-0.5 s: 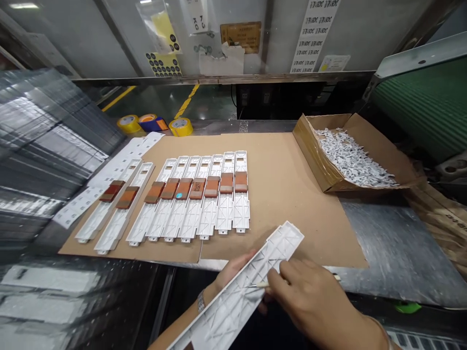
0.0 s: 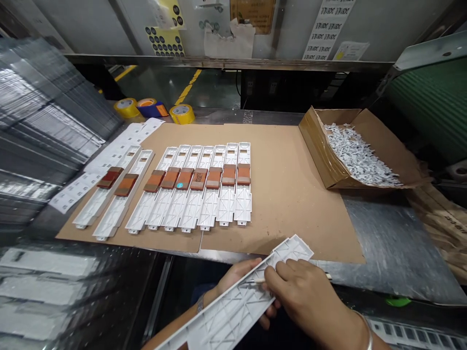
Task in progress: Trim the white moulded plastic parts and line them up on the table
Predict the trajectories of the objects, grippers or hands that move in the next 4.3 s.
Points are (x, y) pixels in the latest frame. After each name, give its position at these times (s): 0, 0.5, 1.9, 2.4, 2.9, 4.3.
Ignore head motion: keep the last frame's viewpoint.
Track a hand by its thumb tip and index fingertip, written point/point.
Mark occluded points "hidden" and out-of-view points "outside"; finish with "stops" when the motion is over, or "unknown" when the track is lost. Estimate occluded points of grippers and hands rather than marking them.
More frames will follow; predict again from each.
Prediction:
craft knife with pale handle: (267, 282) (295, 239) hidden hidden hidden hidden
long white ribbed plastic part: hidden hidden (123, 205) (125, 209) (126, 213) (124, 227)
taped orange-brown weight block: (155, 180) (155, 180) (154, 182) (156, 170) (123, 212) (124, 229)
right hand: (274, 277)/(274, 288) (296, 245)/(290, 240) (147, 185)/(152, 171) (150, 171)/(155, 169) (139, 224)/(110, 194) (121, 199)/(129, 209)

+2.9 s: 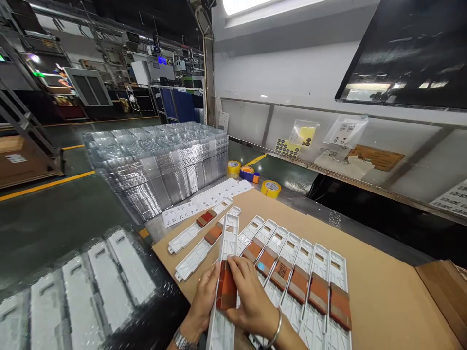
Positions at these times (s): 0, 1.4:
long white ribbed plastic part: (225, 287) (212, 297)
taped orange-brown weight block: (226, 285) (211, 300)
right hand: (227, 307)/(224, 258) (221, 261)/(217, 272)

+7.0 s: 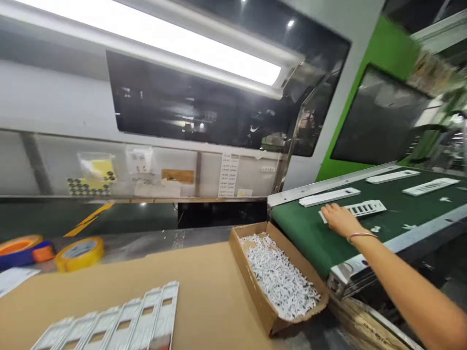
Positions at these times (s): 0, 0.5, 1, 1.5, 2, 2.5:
white slotted plastic part: (355, 210) outside outside outside outside outside

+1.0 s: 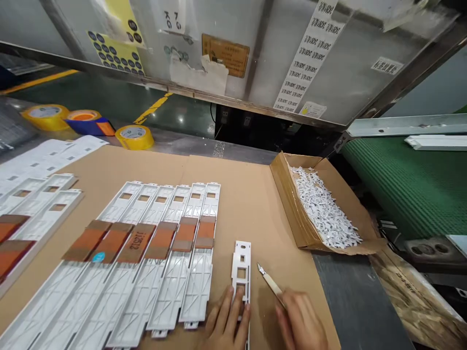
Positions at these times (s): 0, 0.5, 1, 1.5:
craft knife with pale handle: (272, 285) (272, 269) (251, 260) (250, 259)
left hand: (245, 332)/(249, 305) (246, 313)/(251, 293) (250, 311)/(251, 297) (248, 309)/(250, 297)
right hand: (269, 319)/(268, 299) (278, 280)/(271, 273) (260, 268)/(261, 271) (259, 265)/(261, 273)

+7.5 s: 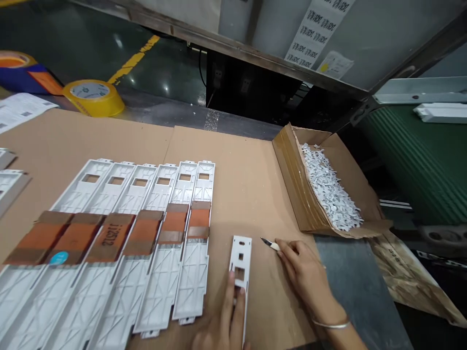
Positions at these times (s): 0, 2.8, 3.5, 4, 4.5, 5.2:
craft knife with pale handle: (276, 247) (274, 236) (274, 236) (274, 236) (274, 238) (208, 330)
long white plastic part with square hole: (444, 113) (444, 113) (365, 85) (134, 215) (116, 272) (121, 283)
right hand: (283, 250)/(277, 238) outside outside (356, 247)/(333, 208) (301, 298)/(290, 279) outside

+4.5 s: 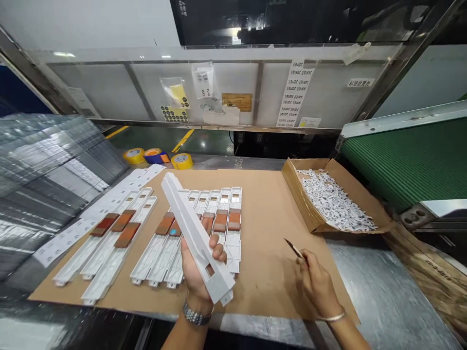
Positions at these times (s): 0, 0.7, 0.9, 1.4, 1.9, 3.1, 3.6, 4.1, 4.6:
craft knife with pale handle: (299, 255) (244, 324) (242, 323) (240, 325) (237, 334) outside (267, 303) (257, 297) (256, 299)
long white plastic part with square hole: (197, 238) (199, 247) (201, 247) (202, 247) (206, 247) (210, 249) (182, 249) stops
left hand: (193, 235)/(207, 220) (191, 246)/(205, 229) (192, 247)/(207, 229) (193, 247)/(207, 233) (197, 246)/(211, 232) (201, 246)/(216, 231) (216, 259)/(208, 244) (222, 260)/(204, 251) (220, 259)/(206, 253)
right hand: (300, 261)/(294, 254) (244, 323)/(245, 345) (241, 320)/(247, 346) (240, 321)/(249, 346) (239, 327)/outside (241, 345)/outside (278, 317)/(269, 293) (271, 312)/(265, 287) (270, 314)/(265, 288)

